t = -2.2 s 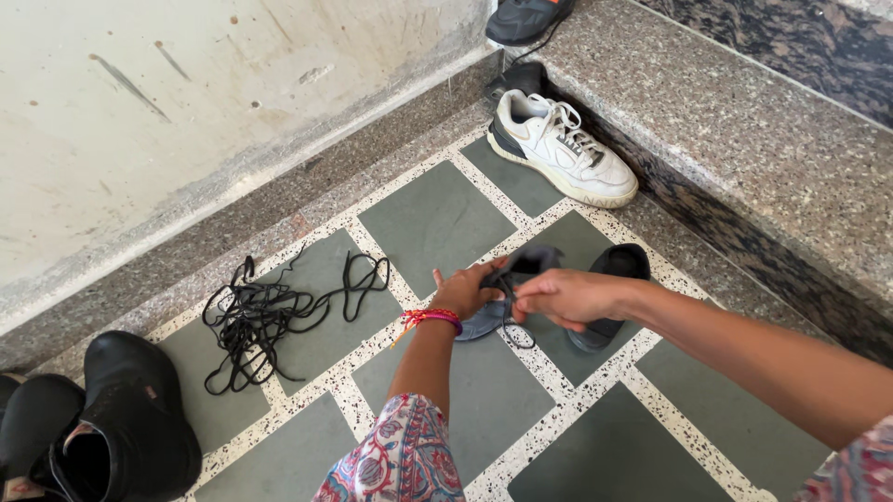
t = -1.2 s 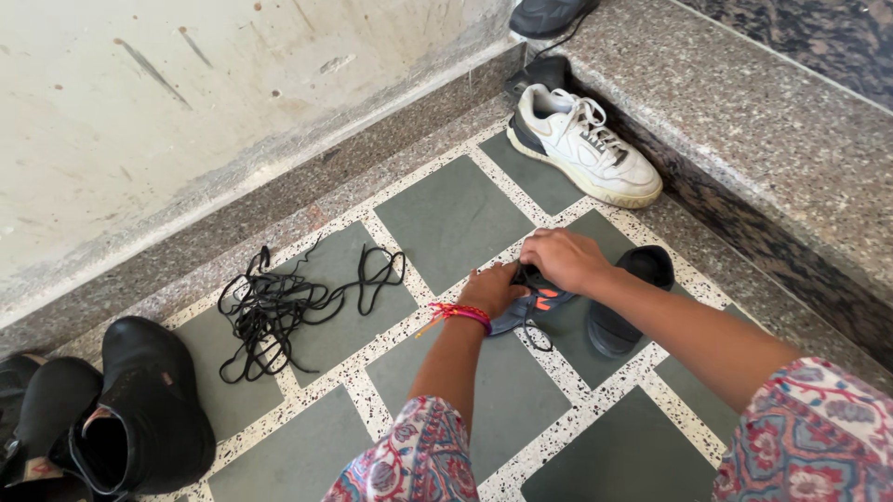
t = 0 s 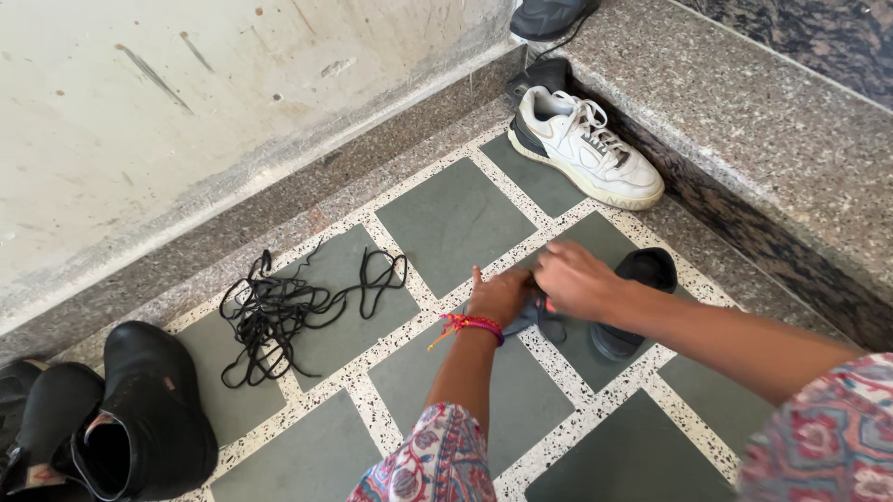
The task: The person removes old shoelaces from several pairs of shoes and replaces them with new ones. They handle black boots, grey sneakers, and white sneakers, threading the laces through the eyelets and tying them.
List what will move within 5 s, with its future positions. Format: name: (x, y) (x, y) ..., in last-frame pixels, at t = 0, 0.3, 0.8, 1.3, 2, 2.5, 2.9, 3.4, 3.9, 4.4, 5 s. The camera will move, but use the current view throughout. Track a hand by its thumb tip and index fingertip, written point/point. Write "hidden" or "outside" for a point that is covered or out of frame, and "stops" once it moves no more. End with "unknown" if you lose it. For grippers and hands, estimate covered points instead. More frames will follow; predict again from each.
grey sneaker with orange logo: (530, 297) (538, 296) (546, 301) (539, 304) (544, 301) (532, 315) (500, 300) (506, 293) (518, 296) (535, 301) (535, 300)
grey shoelace: (541, 304) (543, 291) (553, 288) (560, 302) (549, 279) (530, 281) (514, 283) (481, 289) (514, 286) (519, 297) (514, 296)
left hand: (533, 289)/(529, 280) (534, 277)/(537, 274) (544, 286)/(538, 268) (541, 272)/(538, 287) (537, 268)/(527, 290) (541, 270)/(516, 254) (496, 247)/(480, 232) (497, 297)/(484, 264) (491, 265)/(495, 258) (516, 274)/(516, 265) (504, 269)/(505, 264)
right hand: (555, 287)/(552, 272) (560, 292)/(558, 279) (555, 277)/(556, 269) (557, 297)/(552, 292) (557, 290)/(559, 274) (532, 286)/(533, 290) (515, 285)/(506, 273) (515, 279)/(518, 277) (524, 287)/(525, 284) (523, 292)/(557, 290) (527, 288)/(547, 301)

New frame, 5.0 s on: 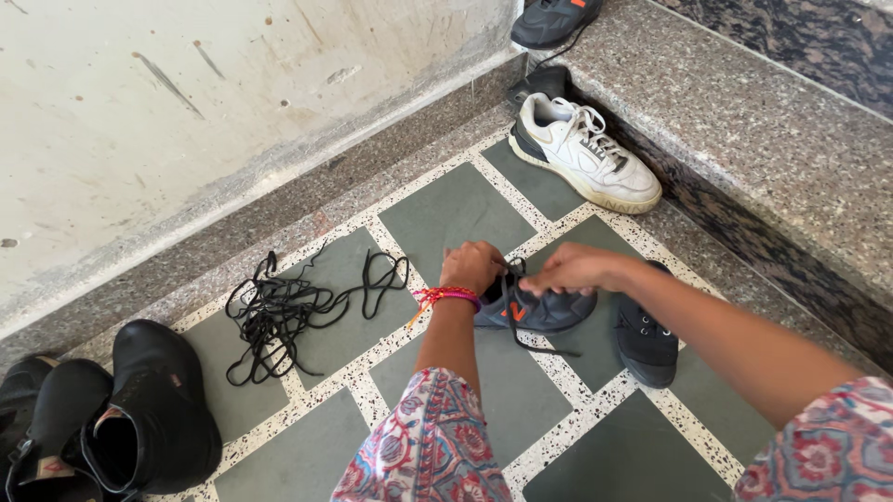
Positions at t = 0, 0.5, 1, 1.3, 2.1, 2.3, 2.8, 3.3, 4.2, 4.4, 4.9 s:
grey sneaker with orange logo: (533, 300) (528, 295) (517, 281) (521, 287) (521, 294) (522, 298) (535, 285) (536, 285) (529, 294) (525, 303) (525, 302)
left hand: (502, 270)/(503, 265) (512, 268)/(505, 263) (492, 250)/(484, 249) (504, 275)/(497, 262) (493, 277)/(503, 265) (490, 279)/(504, 268) (497, 243)/(505, 220) (541, 259)/(506, 255) (523, 257)/(502, 249) (523, 262)/(507, 269) (524, 262)/(518, 269)
right hand: (525, 288)/(544, 300) (518, 281)/(528, 282) (556, 340)/(554, 336) (555, 225)/(555, 227) (538, 277)/(529, 277) (536, 284)/(520, 287) (543, 275)/(538, 273) (532, 276)/(532, 283) (545, 254)/(542, 245) (537, 266)/(536, 256) (530, 287)/(529, 282)

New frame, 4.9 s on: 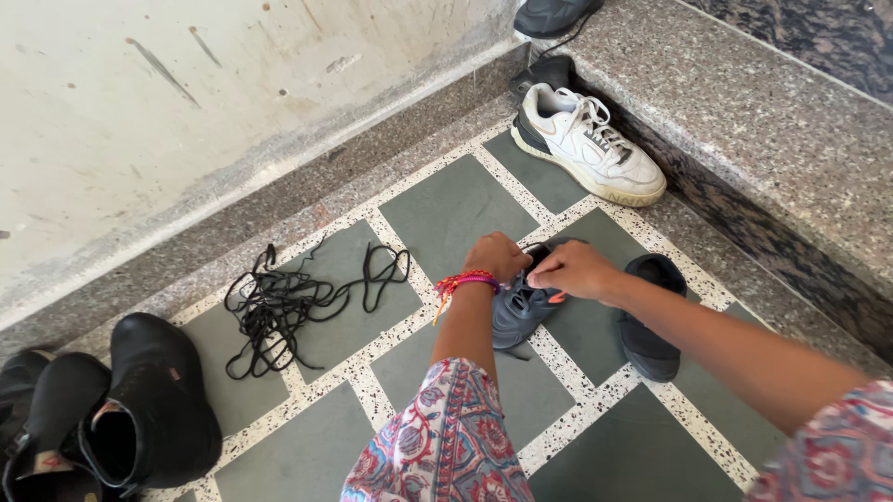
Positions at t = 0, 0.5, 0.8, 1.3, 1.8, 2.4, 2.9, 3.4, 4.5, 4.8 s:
grey sneaker with orange logo: (527, 298) (526, 298) (535, 299) (524, 294) (526, 303) (519, 287) (508, 291) (519, 294) (504, 288) (506, 291)
grey shoelace: (520, 293) (519, 293) (530, 291) (513, 283) (525, 300) (525, 318) (510, 305) (520, 291) (498, 269) (497, 271)
left hand: (528, 258)/(521, 266) (527, 263)/(516, 272) (533, 260)/(521, 273) (502, 262)/(495, 271) (530, 268)/(519, 275) (509, 257)/(500, 252) (512, 257)/(504, 261) (520, 257)/(508, 255) (500, 241)/(479, 248) (508, 277)/(482, 254)
right hand: (533, 284)/(533, 279) (524, 292)/(531, 285) (544, 279)/(550, 278) (538, 319)/(545, 314) (525, 294)/(534, 286) (548, 352)/(544, 353) (508, 283)/(516, 277) (539, 271)/(543, 282) (520, 276)/(515, 267) (514, 285)/(507, 265)

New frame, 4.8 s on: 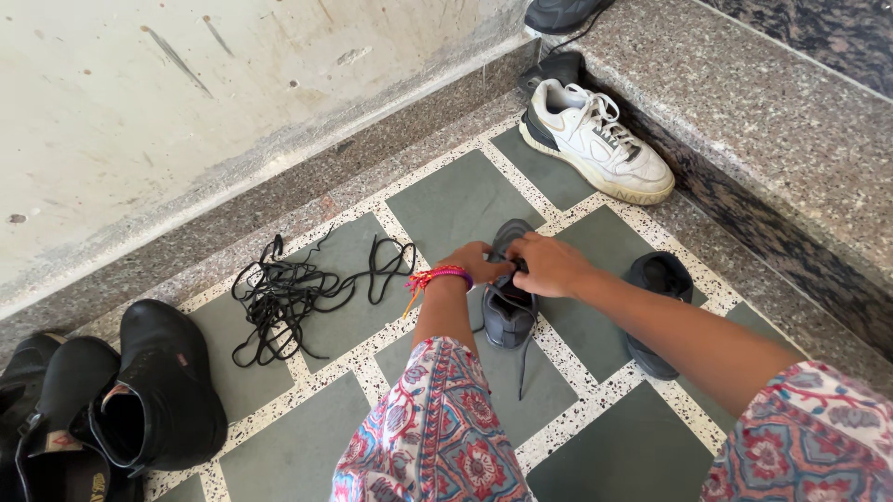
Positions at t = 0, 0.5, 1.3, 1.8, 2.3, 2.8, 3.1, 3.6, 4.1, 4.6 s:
grey sneaker with orange logo: (511, 284) (529, 281) (542, 259) (546, 255) (540, 260) (529, 272) (518, 280) (526, 283) (517, 277) (532, 280)
grey shoelace: (502, 265) (507, 258) (501, 198) (519, 204) (517, 210) (517, 212) (512, 216) (516, 221) (518, 229) (526, 229)
left hand: (513, 271)/(487, 248) (488, 273)/(481, 269) (553, 256)/(535, 246) (542, 234)/(531, 227) (524, 223)/(510, 226) (523, 238)/(510, 242) (502, 239)/(490, 241) (511, 244)/(506, 244) (503, 241)/(497, 242) (520, 245)/(516, 246)
right hand: (519, 279)/(512, 259) (538, 269)/(544, 263) (555, 246)/(557, 249) (551, 237)/(555, 242) (537, 224)/(547, 244) (526, 253)/(529, 247) (541, 300)/(543, 304) (508, 268)/(512, 262) (514, 272)/(534, 281) (538, 267)/(541, 262)

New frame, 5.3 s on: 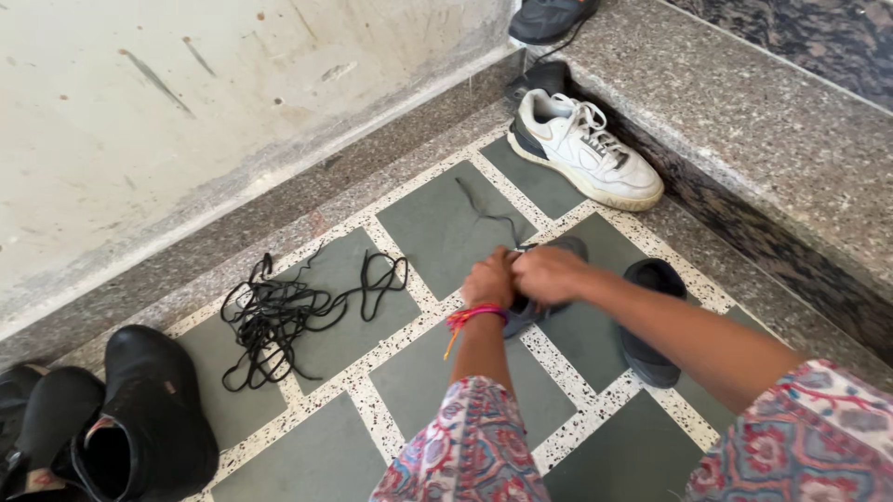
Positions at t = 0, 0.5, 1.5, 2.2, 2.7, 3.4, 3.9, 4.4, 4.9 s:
grey sneaker with orange logo: (534, 286) (520, 275) (520, 284) (512, 269) (527, 273) (526, 275) (519, 282) (525, 283) (514, 274)
grey shoelace: (512, 240) (515, 233) (512, 235) (514, 276) (524, 283) (518, 285) (529, 298) (536, 299) (522, 322)
left hand: (517, 254)/(508, 256) (497, 249)/(490, 252) (482, 237)/(466, 218) (494, 249)/(483, 241) (501, 247)/(492, 241) (513, 248)/(498, 249) (514, 253)/(490, 251) (517, 257)/(488, 248) (507, 250)/(482, 246)
right hand: (519, 279)/(529, 284) (558, 186)/(560, 200) (525, 293)/(546, 282) (510, 274)/(512, 269) (512, 279)/(525, 288) (520, 277)/(521, 273) (518, 273)/(519, 271) (519, 281)/(522, 281) (528, 296)/(533, 302)

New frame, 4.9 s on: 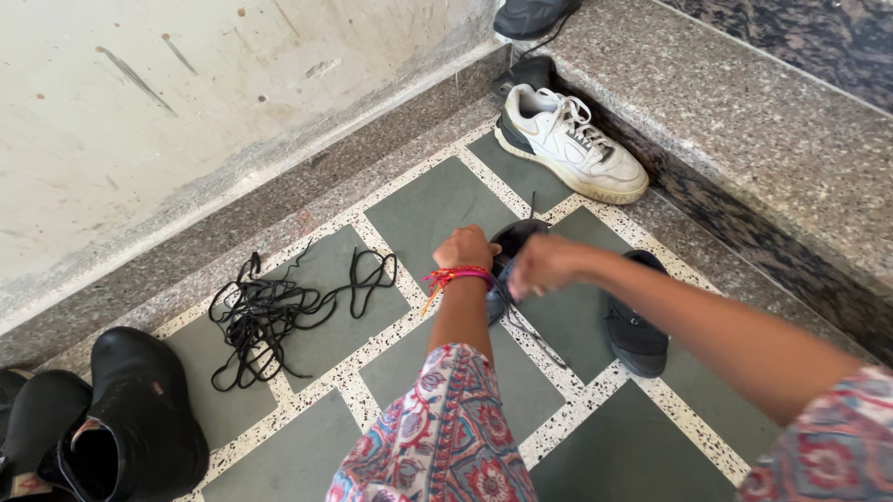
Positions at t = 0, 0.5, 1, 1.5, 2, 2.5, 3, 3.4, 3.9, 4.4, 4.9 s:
grey sneaker with orange logo: (509, 271) (520, 276) (536, 267) (532, 264) (506, 263) (502, 270) (514, 285) (520, 283) (520, 284) (490, 268) (489, 277)
grey shoelace: (518, 318) (522, 298) (549, 278) (548, 289) (547, 229) (492, 273) (505, 258) (513, 253) (428, 298) (410, 289) (511, 291)
left hand: (501, 248)/(477, 244) (508, 248)/(482, 246) (527, 238)/(508, 229) (502, 242)/(503, 242) (481, 244)/(469, 243) (480, 255)/(465, 254) (507, 275)/(475, 264) (519, 273)/(504, 258) (509, 248)/(488, 242) (457, 234)/(457, 232) (473, 258)/(457, 251)
right hand: (522, 291)/(528, 297) (511, 276)/(509, 269) (542, 251)/(540, 248) (536, 263)/(536, 257) (571, 202)/(566, 192) (528, 276)/(529, 257) (528, 244)/(535, 248) (526, 265)/(527, 258) (531, 254)/(532, 267) (526, 307)/(559, 299) (513, 257)/(529, 270)

